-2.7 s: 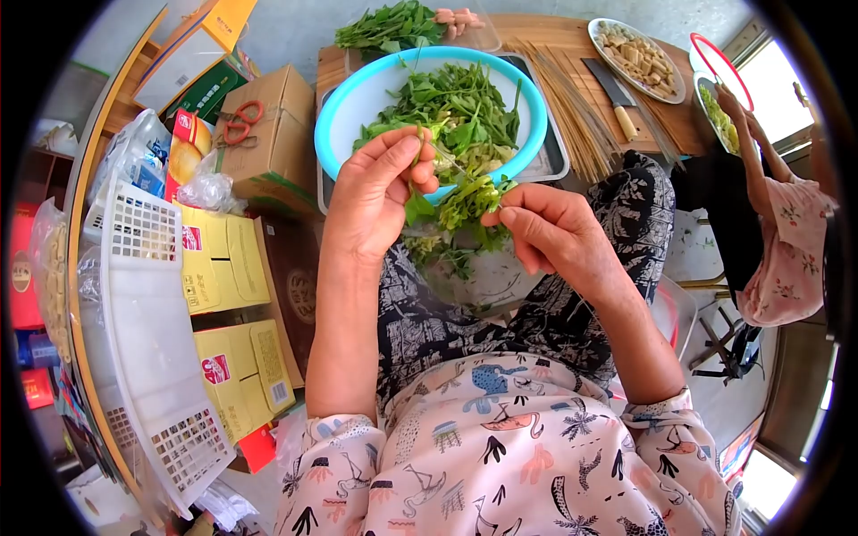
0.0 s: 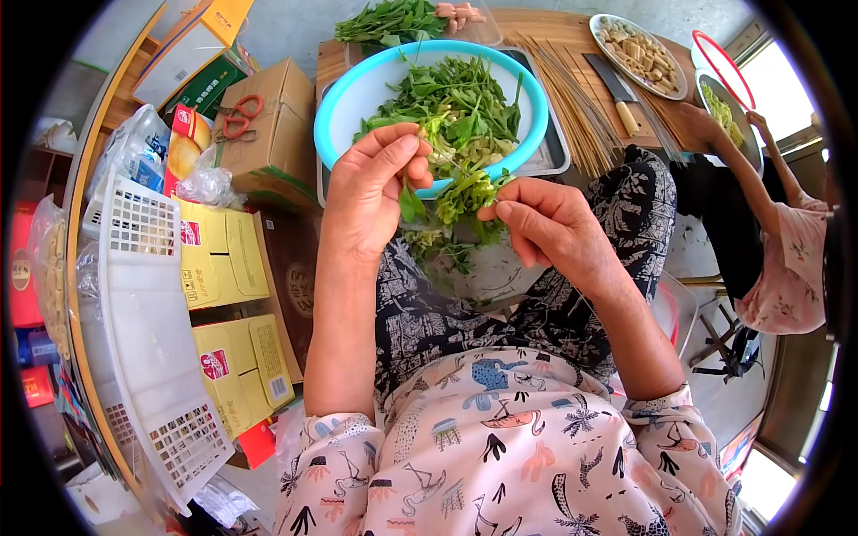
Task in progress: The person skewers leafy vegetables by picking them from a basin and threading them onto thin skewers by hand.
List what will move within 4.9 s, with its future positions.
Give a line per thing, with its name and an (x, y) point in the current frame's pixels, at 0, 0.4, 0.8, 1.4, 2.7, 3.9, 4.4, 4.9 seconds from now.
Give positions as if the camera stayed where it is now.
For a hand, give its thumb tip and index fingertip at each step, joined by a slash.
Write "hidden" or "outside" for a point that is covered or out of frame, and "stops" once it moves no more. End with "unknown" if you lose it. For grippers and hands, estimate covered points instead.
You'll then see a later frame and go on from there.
thin metal skewer with leafy greens: (469, 194) (469, 196) (468, 200) (471, 204) (556, 203) (507, 187) (504, 190) (501, 192)
left hand: (409, 140)/(416, 129) (408, 143)/(414, 131) (408, 149)/(414, 136) (409, 158)/(415, 144) (480, 102)/(474, 100) (452, 122)/(466, 120) (446, 129)/(459, 121) (448, 133)/(454, 122)
right hand: (502, 207)/(489, 222) (501, 210)/(491, 225) (501, 211)/(492, 229) (504, 219)/(493, 234) (580, 219)/(567, 230) (541, 203)/(525, 216) unknown

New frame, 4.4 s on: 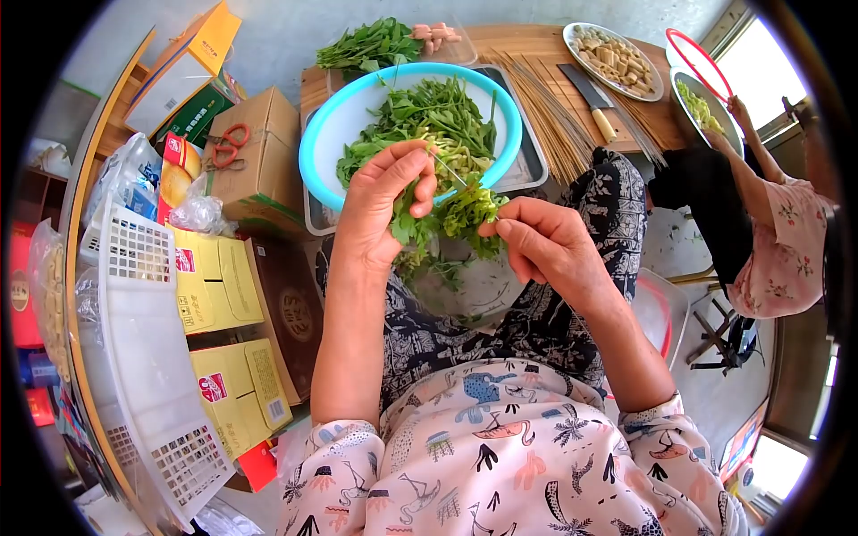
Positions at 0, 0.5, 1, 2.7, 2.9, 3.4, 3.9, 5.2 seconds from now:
thin metal skewer with leafy greens: (473, 207) (470, 210) (466, 208) (516, 200) (514, 203) (474, 204) (457, 208) (453, 212)
green leafy sprig: hidden hidden hidden (380, 149) (383, 150) (402, 200) (402, 230) (400, 233)
left hand: (416, 154)/(429, 145) (418, 157)/(424, 147) (426, 168)/(432, 156) (382, 124)/(382, 122) (373, 120)/(369, 116) (387, 137)/(399, 131) (393, 154)/(408, 149) (395, 159)/(408, 155)

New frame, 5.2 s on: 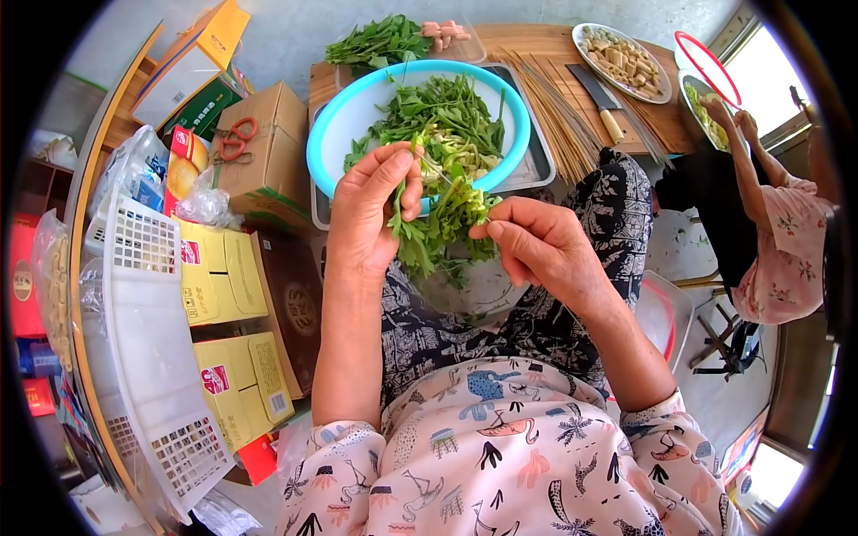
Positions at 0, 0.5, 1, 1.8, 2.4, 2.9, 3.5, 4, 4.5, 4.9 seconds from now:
thin metal skewer with leafy greens: (461, 208) (460, 208) (459, 209) (493, 212) (536, 212) (517, 200) (464, 204) (459, 207) stops
pale yellow-green leafy sprig: hidden hidden hidden hidden (417, 151) (405, 170) (419, 182) (422, 185) (424, 185) (432, 191)
left hand: (404, 154)/(417, 150) (405, 155)/(416, 150) (406, 160)/(412, 153) (389, 138)/(395, 134) (427, 133)/(419, 128) (414, 114)/(416, 106) (412, 146)/(410, 138) (413, 152)/(405, 141) (417, 152)/(409, 140) (425, 163)/(417, 150)
right hand: (495, 228)/(481, 241) (494, 228)/(482, 242) (492, 225)/(480, 240) (531, 225)/(517, 236) (569, 230)/(554, 239) (553, 219)/(538, 231) (500, 223)/(484, 234) (496, 225)/(483, 238) unknown

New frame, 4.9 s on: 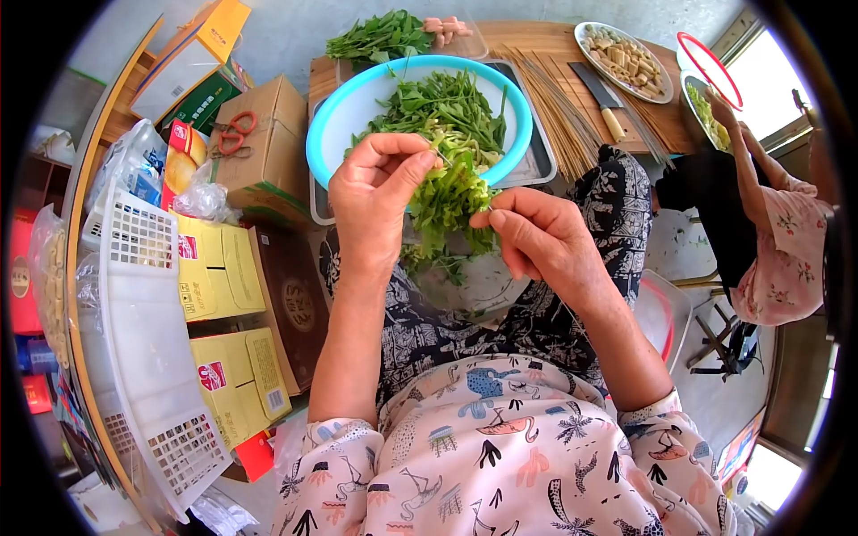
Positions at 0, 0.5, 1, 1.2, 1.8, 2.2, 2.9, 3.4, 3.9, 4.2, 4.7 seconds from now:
thin metal skewer with leafy greens: (460, 198) (482, 183) (492, 197) (492, 201) (484, 206) (481, 212) (534, 202) (530, 202) (527, 201) (525, 201) (529, 193)
pale yellow-green leafy sprig: (434, 185) (457, 157) hidden hidden hidden hidden hidden hidden hidden hidden hidden
left hand: (428, 156)/(420, 143) (436, 175)/(440, 146) (476, 156)/(487, 153) (483, 173)/(489, 170) (497, 210)/(495, 200) (487, 206)/(492, 200) (389, 160)/(383, 159) (390, 145)/(386, 151) (416, 157)/(421, 154) (421, 171)/(422, 170) (400, 107)/(408, 104)
right hand: (497, 217)/(483, 230) (528, 204)/(505, 214) (532, 210)/(513, 224) (532, 212)/(516, 229) (523, 222)/(510, 241) (518, 224)/(505, 245) (561, 224)/(547, 237) unknown

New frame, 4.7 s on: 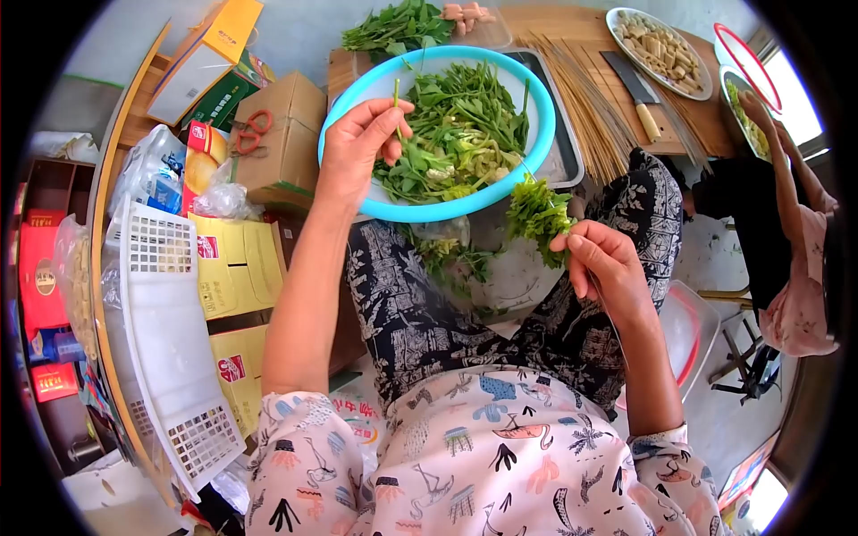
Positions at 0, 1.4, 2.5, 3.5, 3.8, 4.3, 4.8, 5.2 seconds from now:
thin metal skewer with leafy greens: (540, 212) hidden (447, 249) (531, 216) (535, 207) (536, 212) (520, 216) (500, 225)
thin green leafy stem: (401, 131) (388, 195) (389, 208) hidden hidden hidden hidden hidden
dark green leafy sprig: hidden hidden hidden hidden hidden (413, 176) (349, 164) (399, 233)
left hand: (399, 117)/(408, 111) (379, 169)/(396, 159) (381, 183)/(392, 172) (378, 149)/(386, 145) (421, 181)/(431, 178) (413, 175)/(419, 169) (367, 156)/(368, 151) (401, 176)/(420, 168)

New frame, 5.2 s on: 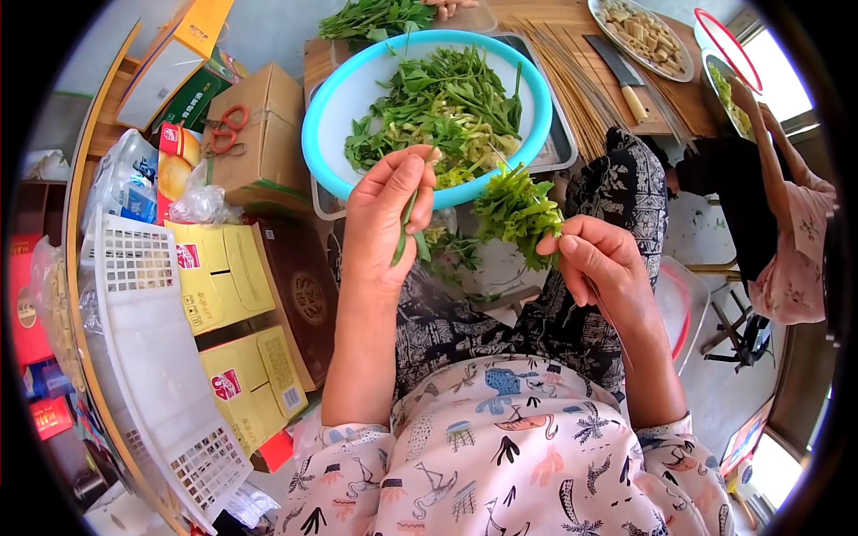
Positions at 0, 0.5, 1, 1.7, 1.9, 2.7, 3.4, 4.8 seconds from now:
thin metal skewer with leafy greens: (517, 210) (503, 236) (499, 248) (495, 249) (494, 250) hidden hidden (487, 254)
dark green leafy sprig: (409, 224) (444, 260) (443, 271) (446, 273) (444, 274) (439, 275) (427, 277) (423, 264)
left hand: (410, 161)/(428, 152) (440, 184)/(449, 170) (429, 193)/(435, 182) (431, 189)/(440, 179) (430, 189)/(437, 181) (425, 192)/(439, 190) (423, 198)/(440, 194) (420, 195)/(432, 184)
right hand: (567, 235)/(546, 250) (549, 262)/(529, 277) (542, 277)/(524, 293) (536, 277)/(520, 294) (535, 277)/(519, 294) unknown

